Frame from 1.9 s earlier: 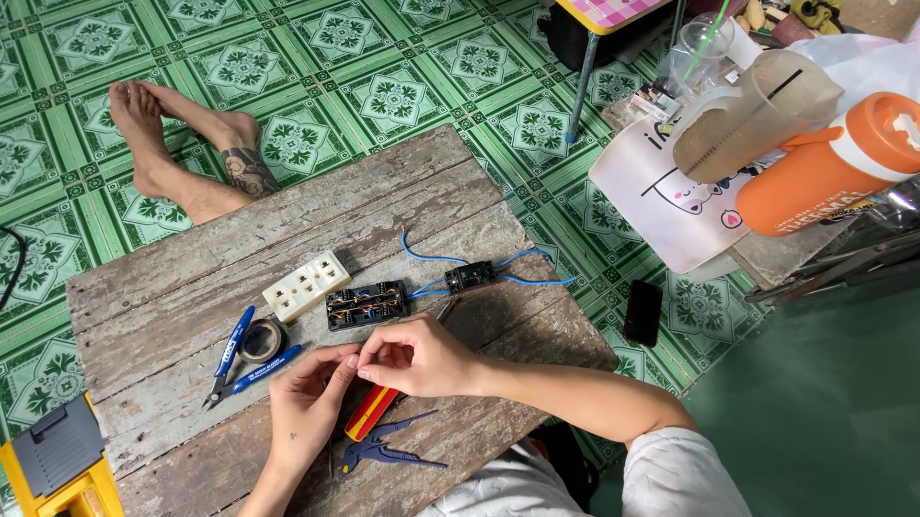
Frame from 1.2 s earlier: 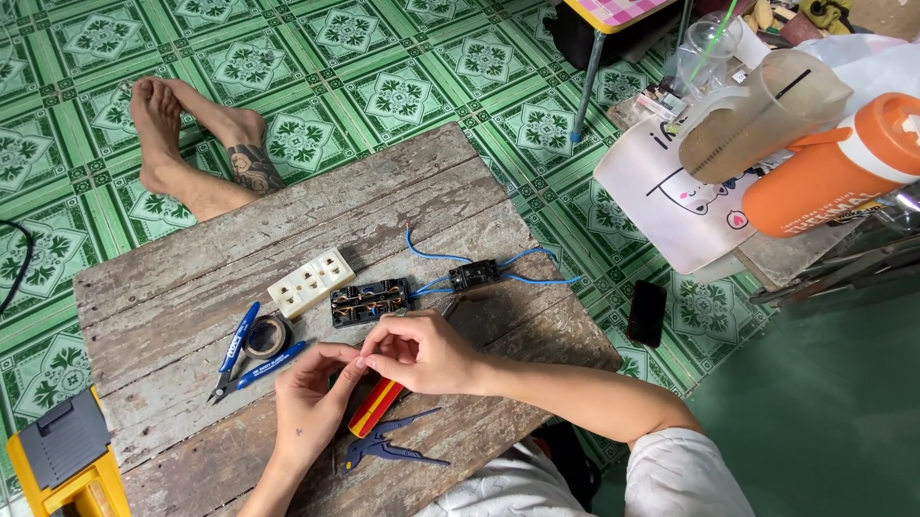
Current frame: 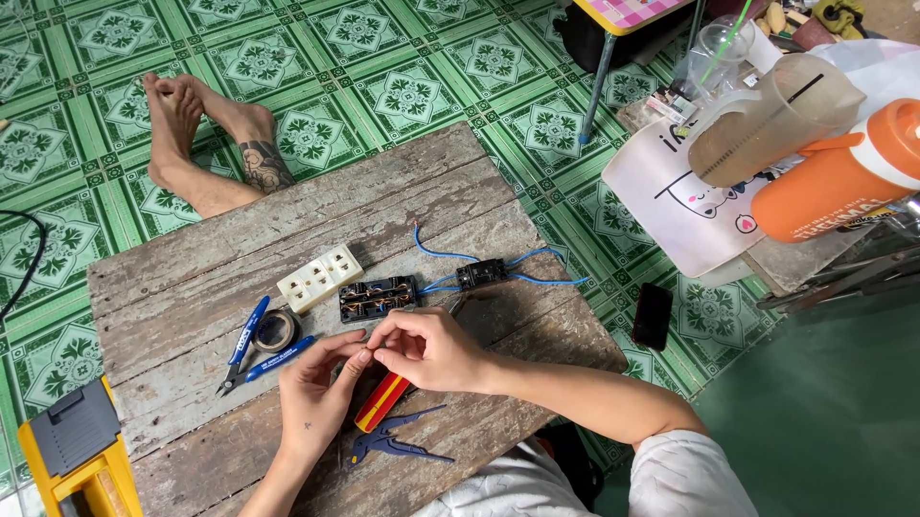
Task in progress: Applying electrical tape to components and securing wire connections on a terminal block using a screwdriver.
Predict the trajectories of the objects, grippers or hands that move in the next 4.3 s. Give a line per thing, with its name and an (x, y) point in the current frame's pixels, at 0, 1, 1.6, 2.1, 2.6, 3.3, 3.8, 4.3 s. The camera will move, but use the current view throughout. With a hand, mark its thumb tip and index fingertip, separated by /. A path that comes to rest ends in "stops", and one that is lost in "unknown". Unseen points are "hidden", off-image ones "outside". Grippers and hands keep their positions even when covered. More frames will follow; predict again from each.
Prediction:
left hand: (367, 359)/(363, 333) (368, 358)/(368, 348) (372, 354)/(365, 339) (374, 359)/(363, 334) (367, 364)/(355, 339) (368, 366)/(349, 339) (367, 372)/(349, 337) (368, 378)/(350, 339)

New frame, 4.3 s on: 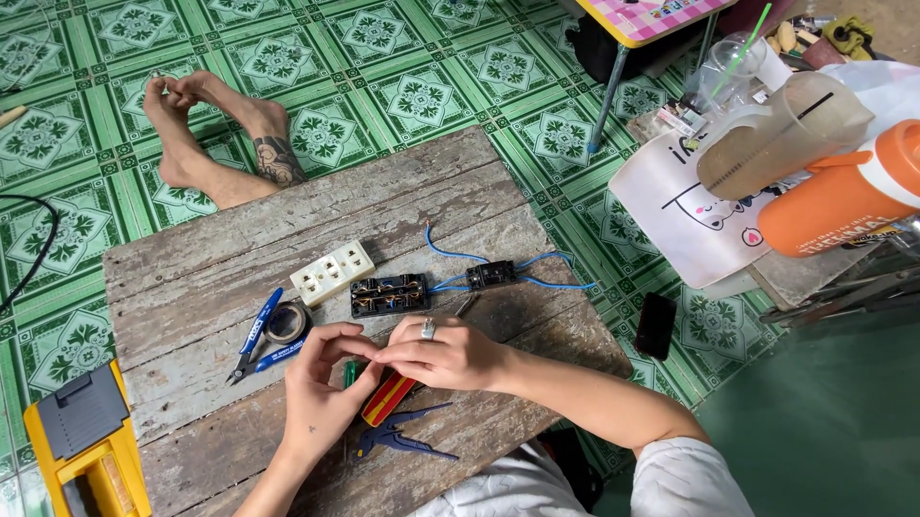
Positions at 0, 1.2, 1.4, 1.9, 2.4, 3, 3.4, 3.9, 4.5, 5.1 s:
left hand: (376, 370)/(359, 331) (376, 369)/(356, 328) (373, 362)/(355, 323) (378, 366)/(367, 321) (378, 364)/(363, 323) (378, 371)/(369, 321) (379, 364)/(358, 325) (379, 373)/(355, 337) (368, 367)/(361, 358) (381, 371)/(374, 355)
right hand: (394, 365)/(379, 357) (389, 362)/(376, 356) (389, 362)/(383, 348) (387, 368)/(379, 352) (388, 358)/(375, 352) (386, 367)/(385, 363) (372, 373)/(371, 358) (386, 359)/(370, 360) (376, 356)/(366, 354) (384, 357)/(380, 354)

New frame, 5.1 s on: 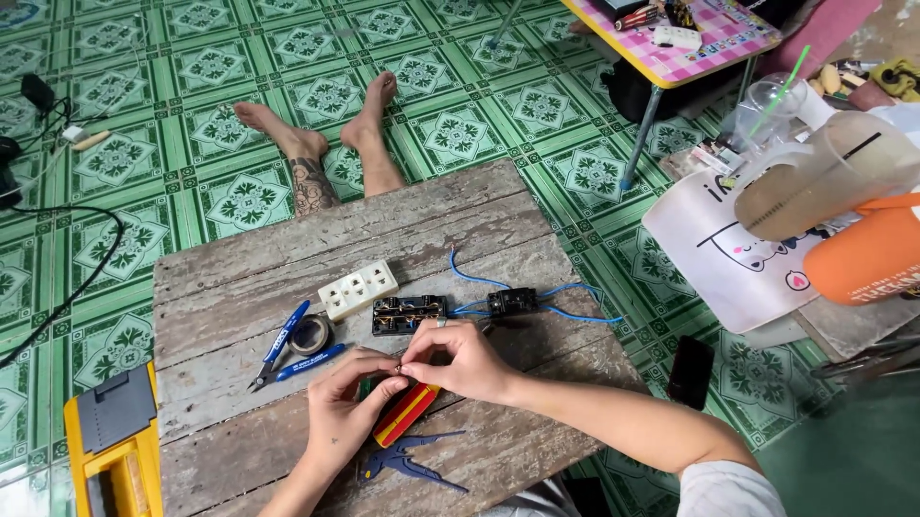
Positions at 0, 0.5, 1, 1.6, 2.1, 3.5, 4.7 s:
left hand: (407, 385)/(400, 369) (400, 383)/(397, 361) (391, 376)/(396, 368) (402, 388)/(402, 382) (398, 396)/(402, 389) (386, 375)/(385, 359) (401, 381)/(394, 372)

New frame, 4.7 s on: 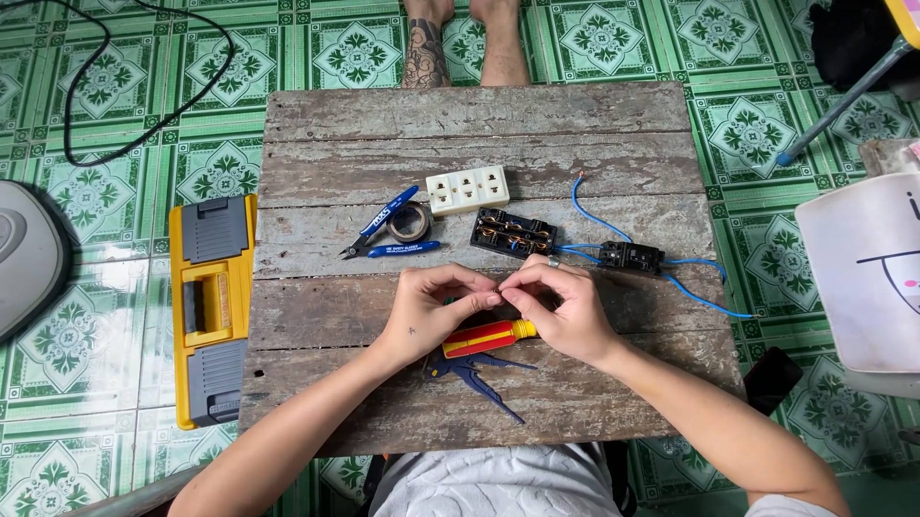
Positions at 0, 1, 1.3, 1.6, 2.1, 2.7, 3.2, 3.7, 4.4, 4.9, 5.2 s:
black electrical tape roll: (408, 221) (408, 221) (408, 221) (408, 221) (408, 221) (408, 221) (410, 223) (427, 229) (433, 219) (414, 208) (416, 209)
left hand: (496, 300)/(492, 288) (492, 290)/(493, 272) (496, 291)/(498, 285) (490, 297)/(492, 293) (489, 287)/(498, 288) (485, 285)/(489, 284) (418, 234)/(412, 212) (441, 235)/(429, 233) (432, 238)/(425, 228) (400, 204)/(403, 217) (397, 196)/(408, 217)
right hand: (504, 290)/(503, 294) (512, 287)/(508, 287) (501, 291)/(501, 290) (504, 294)/(505, 291) (588, 207)/(589, 208) (538, 274)/(570, 284) (521, 298)/(535, 285) (492, 351)/(501, 318) (502, 323)/(502, 312) (495, 318)/(503, 309) (495, 298)/(487, 295)

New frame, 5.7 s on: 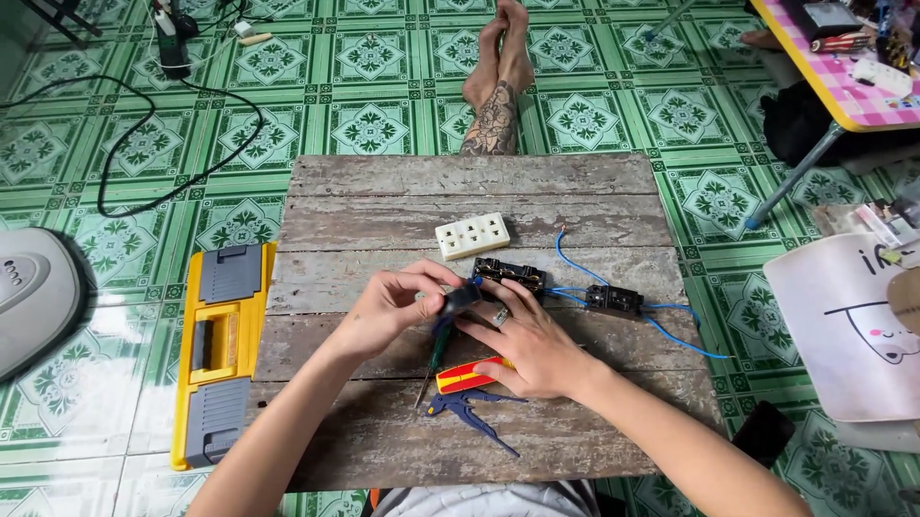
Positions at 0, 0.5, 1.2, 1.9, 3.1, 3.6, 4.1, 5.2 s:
black electrical tape roll: (459, 299) (427, 264) (480, 309) (478, 304) (467, 296) stops
blue-handled wire cutters: (447, 320) (470, 312) (563, 321) (542, 319) (498, 335) stops
left hand: (449, 300)/(449, 306) (392, 258)/(419, 268) (492, 341)/(480, 277) (491, 334)/(477, 280) (487, 325)/(468, 256) (489, 326)/(478, 271) (491, 327)/(473, 267) (487, 320)/(472, 277)
right hand: (472, 369)/(464, 329) (506, 332)/(502, 348) (543, 315)/(554, 320) (530, 314)/(512, 283) (526, 327)/(502, 352) (524, 327)/(498, 347) (525, 328)/(497, 348) (520, 321)/(503, 353)

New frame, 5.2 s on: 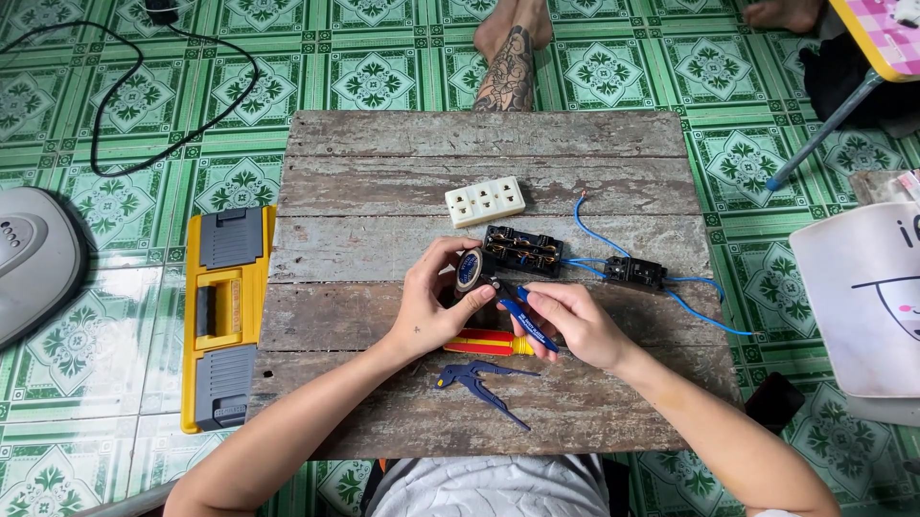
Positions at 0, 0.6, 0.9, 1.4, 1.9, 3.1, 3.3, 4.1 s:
black electrical tape roll: (474, 269) (478, 266) (479, 267) (475, 277) (467, 285) stops
blue-handled wire cutters: (515, 306) (515, 314) (513, 309) (520, 315) (517, 319) (513, 328) stops
left hand: (496, 288)/(481, 243) (502, 296)/(485, 233) (500, 293)/(487, 234) (488, 290)/(496, 257) (493, 302)/(491, 273) (491, 307)/(489, 266) stops

